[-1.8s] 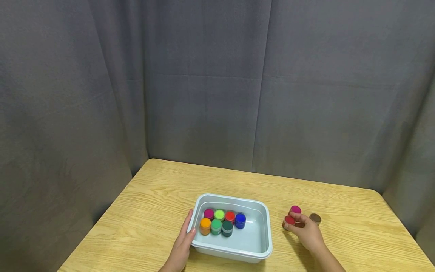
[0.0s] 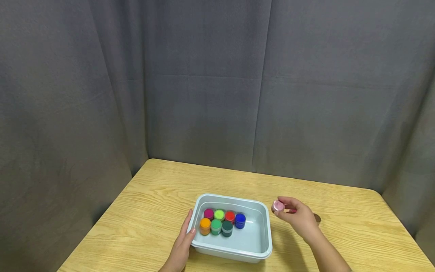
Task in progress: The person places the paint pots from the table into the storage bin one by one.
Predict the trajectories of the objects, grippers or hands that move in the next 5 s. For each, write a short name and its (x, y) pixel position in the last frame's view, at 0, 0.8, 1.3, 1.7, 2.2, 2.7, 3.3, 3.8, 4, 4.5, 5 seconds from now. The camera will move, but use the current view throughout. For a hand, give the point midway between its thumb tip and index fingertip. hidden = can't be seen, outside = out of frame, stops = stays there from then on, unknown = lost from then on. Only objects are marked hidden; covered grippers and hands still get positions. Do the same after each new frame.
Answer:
dark red paint pot: (277, 207) (252, 209) (244, 215) (241, 219) (239, 225) (237, 225) (237, 227) stops
right hand: (273, 201) (249, 205) (241, 211) (238, 216) (236, 221) (235, 222) (235, 223) (235, 224) (235, 224) (238, 214) (255, 204)

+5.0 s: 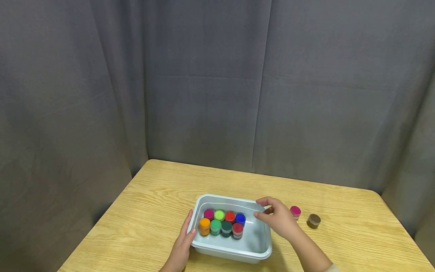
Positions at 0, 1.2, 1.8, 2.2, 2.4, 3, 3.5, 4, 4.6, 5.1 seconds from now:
brown paint pot: (313, 221) (313, 221) (313, 221) (314, 220) (313, 220) (314, 220) (311, 215) (298, 205) (272, 204) (251, 209)
right hand: (254, 205) (301, 205) (307, 209) (307, 211) (307, 211) (308, 212) (305, 208) (293, 198) (268, 198) (248, 203)

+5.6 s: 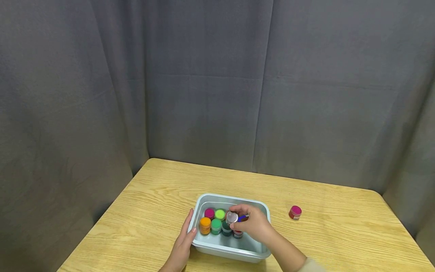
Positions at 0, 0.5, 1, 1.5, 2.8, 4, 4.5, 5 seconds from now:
brown paint pot: (232, 218) (224, 227) (221, 232) (220, 232) (219, 235) stops
right hand: (230, 213) (222, 223) (219, 228) (218, 228) (219, 232) (234, 212) (263, 195) (285, 193)

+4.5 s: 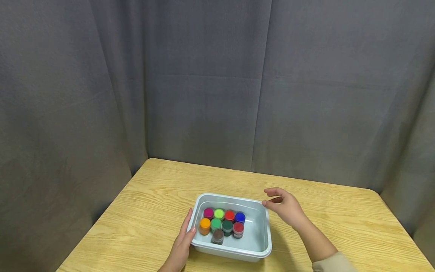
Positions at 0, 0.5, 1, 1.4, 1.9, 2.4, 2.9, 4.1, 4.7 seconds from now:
magenta paint pot: (294, 212) (294, 212) (294, 212) (294, 211) (294, 211) (288, 201) (275, 196) (235, 224) (232, 232)
right hand: (262, 194) (284, 192) (290, 197) (290, 202) (288, 203) (283, 196) (270, 191) (232, 220) (229, 228)

